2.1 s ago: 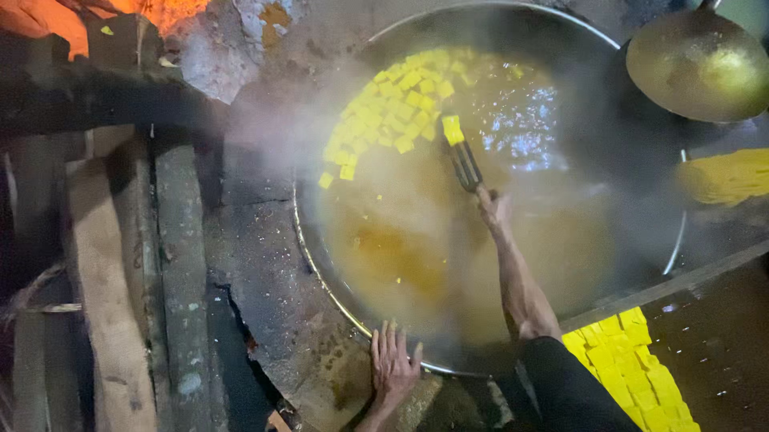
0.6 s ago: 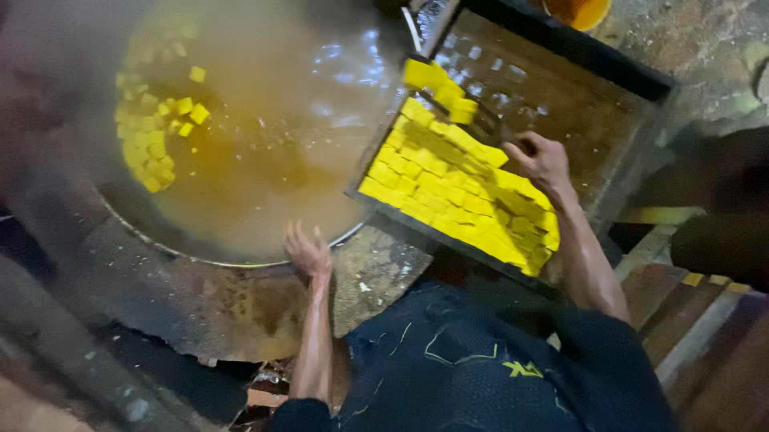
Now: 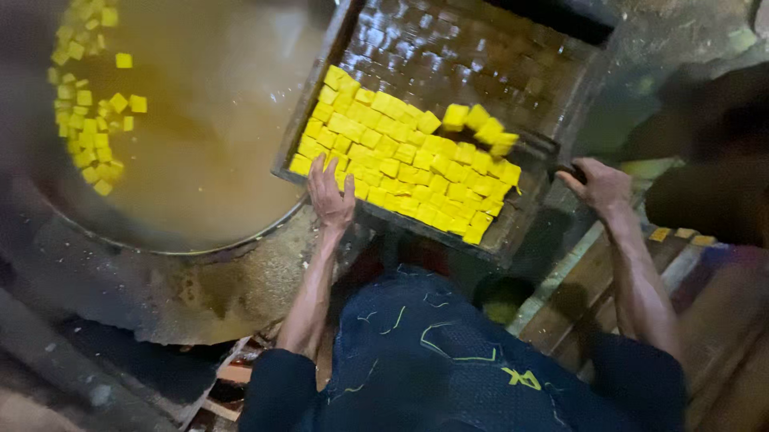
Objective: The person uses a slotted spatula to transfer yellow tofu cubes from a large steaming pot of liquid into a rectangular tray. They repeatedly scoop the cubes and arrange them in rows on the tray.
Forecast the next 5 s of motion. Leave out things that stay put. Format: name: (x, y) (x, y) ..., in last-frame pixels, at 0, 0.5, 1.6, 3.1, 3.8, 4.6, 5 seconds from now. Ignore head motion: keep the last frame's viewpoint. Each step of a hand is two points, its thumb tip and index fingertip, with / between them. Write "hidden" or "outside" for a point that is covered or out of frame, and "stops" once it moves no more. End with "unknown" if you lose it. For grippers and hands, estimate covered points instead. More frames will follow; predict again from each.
slotted metal spatula: (519, 144) (538, 174) (137, 114) (581, 239) (345, 112) (174, 133) (144, 165)
scoop of yellow tofu cubes: (481, 125) (469, 157) hidden hidden hidden hidden hidden
left hand: (351, 178)/(334, 160) (354, 179)/(340, 160) (256, 244)/(241, 242) (513, 159)/(513, 147) (218, 231)/(192, 230) (213, 232)/(194, 232) (208, 234)/(192, 234)
right hand: (557, 179)/(572, 171) (573, 215)/(590, 209) (165, 135)/(179, 138) (570, 279)/(571, 281) (355, 121)/(359, 127) (182, 126)/(196, 121) (156, 167)/(170, 166)

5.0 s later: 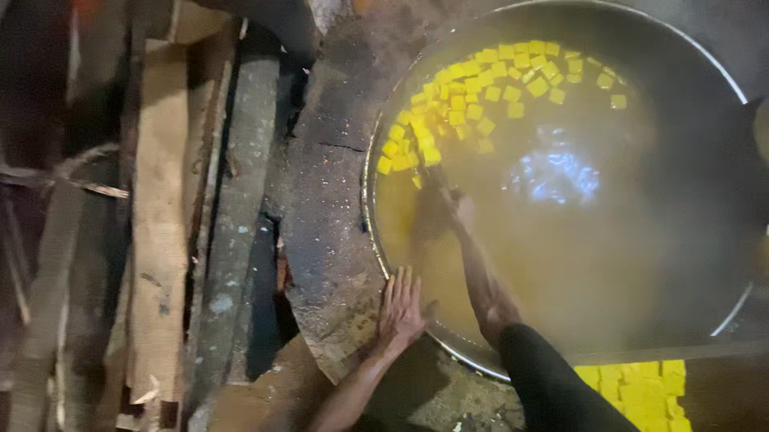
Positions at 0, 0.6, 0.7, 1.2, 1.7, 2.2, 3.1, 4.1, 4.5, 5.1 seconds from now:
slotted metal spatula: (437, 175) (511, 185) (533, 190) (485, 125) (712, 344) outside outside (409, 206) (479, 171) (523, 143)
scoop of yellow tofu cubes: (428, 146) (507, 174) (522, 172) (483, 104) (715, 310) (738, 421) hidden hidden hidden hidden
scoop of yellow tofu cubes: hidden hidden hidden hidden hidden hidden hidden (408, 173) (479, 157) (514, 122)
left hand: (435, 303)/(416, 276) (434, 300)/(415, 273) (434, 300)/(414, 273) (432, 298)/(412, 275) (489, 331)/(482, 304) (605, 431)/(606, 394) outside/(613, 410) (446, 336)/(431, 302) (442, 335)/(425, 305) (441, 343)/(423, 311)
right hand: (444, 189)/(447, 194) (523, 209)/(525, 215) (533, 196)/(538, 201) (503, 165)/(501, 165) (717, 409)/(715, 407) outside outside (414, 220)/(415, 235) (484, 216)/(483, 225) (517, 176)/(526, 183)

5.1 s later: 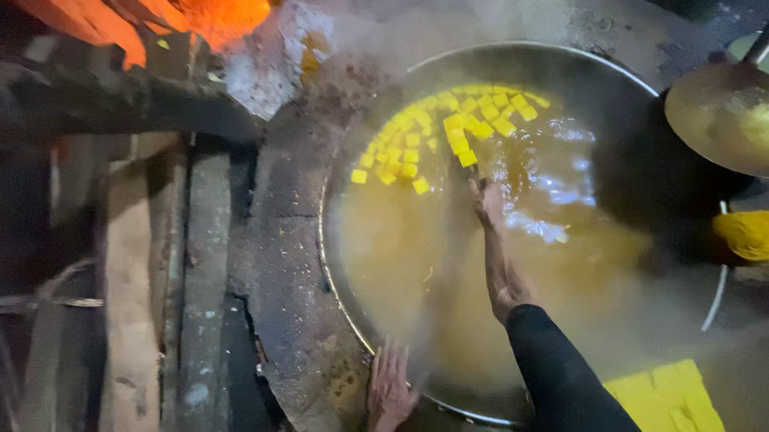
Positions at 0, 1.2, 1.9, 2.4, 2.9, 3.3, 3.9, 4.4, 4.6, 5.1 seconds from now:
slotted metal spatula: (466, 158) outside outside outside (494, 240) (490, 166) (497, 160) (507, 150) (520, 131) (594, 194)
scoop of yellow tofu cubes: (459, 140) outside outside hidden hidden hidden hidden hidden hidden hidden
scoop of yellow tofu cubes: hidden hidden hidden hidden hidden hidden (498, 138) (510, 136) (525, 110) (599, 175)
left hand: (424, 374)/(402, 344) (524, 376)/(514, 346) outside (490, 367)/(483, 345) (417, 347)/(398, 325) (418, 356)/(396, 334) (419, 360)/(400, 341) (420, 359)/(401, 337) (418, 360)/(402, 337) (415, 349)/(400, 326)
right hand: (468, 190)/(480, 194) outside outside outside (507, 265)/(507, 278) (487, 175)/(498, 184) (502, 197)/(501, 202) (500, 171)/(508, 180) (499, 162)/(506, 172) (603, 246)/(598, 254)

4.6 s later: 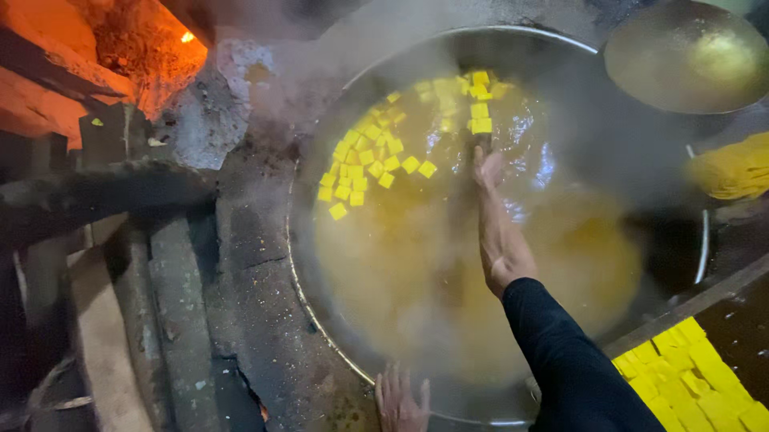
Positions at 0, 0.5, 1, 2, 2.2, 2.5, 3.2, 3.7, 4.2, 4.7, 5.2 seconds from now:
slotted metal spatula: (481, 126) (559, 178) outside outside outside outside outside outside outside outside outside
scoop of yellow tofu cubes: (481, 106) (562, 164) outside outside outside outside outside outside outside hidden hidden
left hand: (423, 383)/(403, 361) (417, 373)/(397, 351) (448, 381)/(437, 361) outside outside outside outside outside outside outside outside
right hand: (467, 162)/(476, 170) (583, 234)/(581, 242) outside outside outside outside outside outside outside outside outside

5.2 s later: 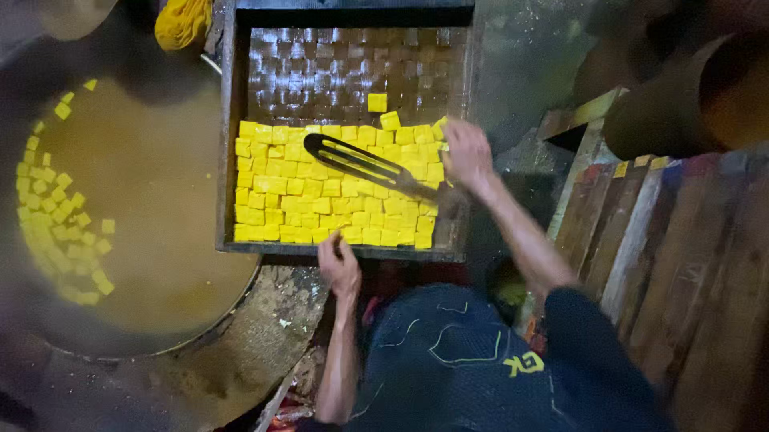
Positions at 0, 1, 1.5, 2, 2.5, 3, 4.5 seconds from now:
slotted metal spatula: (367, 166) (367, 166) (362, 169) (459, 176) (512, 267) (518, 301) (550, 239)
broken yellow tofu piece: (441, 127) (559, 245) hidden hidden hidden hidden hidden
yellow tofu cube: (390, 121) (390, 121) (390, 121) (390, 121) (414, 118) hidden hidden
left hand: (342, 241)/(338, 234) (313, 254)/(312, 246) (319, 186)/(318, 176) (350, 141)/(345, 132) (416, 122)/(410, 117) (437, 150)/(447, 143) (416, 144)/(413, 120)
right hand: (445, 152)/(445, 127) (539, 248)/(557, 229) (432, 229)/(445, 206) (477, 241)/(492, 229) (498, 299)/(511, 289) (499, 317)/(507, 321) (514, 282)/(519, 282)

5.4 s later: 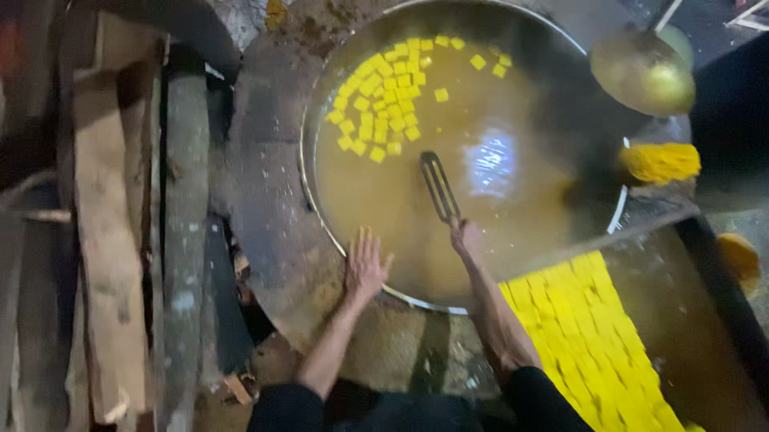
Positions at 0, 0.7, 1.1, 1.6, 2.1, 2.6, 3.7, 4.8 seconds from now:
slotted metal spatula: (441, 192) (423, 90) (568, 147) (683, 317) (674, 316) (673, 338) (453, 196) (430, 155)
scoop of yellow tofu cubes: hidden (425, 76) (565, 124) (682, 294) (656, 297) (656, 294) hidden hidden
left hand: (391, 254)/(374, 234) (396, 255)/(379, 240) (401, 247)/(387, 234) (559, 324)/(561, 296) (562, 324)/(558, 294) (567, 326)/(564, 298) (403, 267)/(386, 249) (398, 271)/(381, 255)
right hand: (452, 216)/(454, 225) (421, 124)/(420, 134) (578, 200)/(578, 209) (698, 365)/(699, 369) (680, 364)/(691, 362) (692, 400)/(704, 395) (480, 238)/(479, 246) (445, 172)/(455, 180)

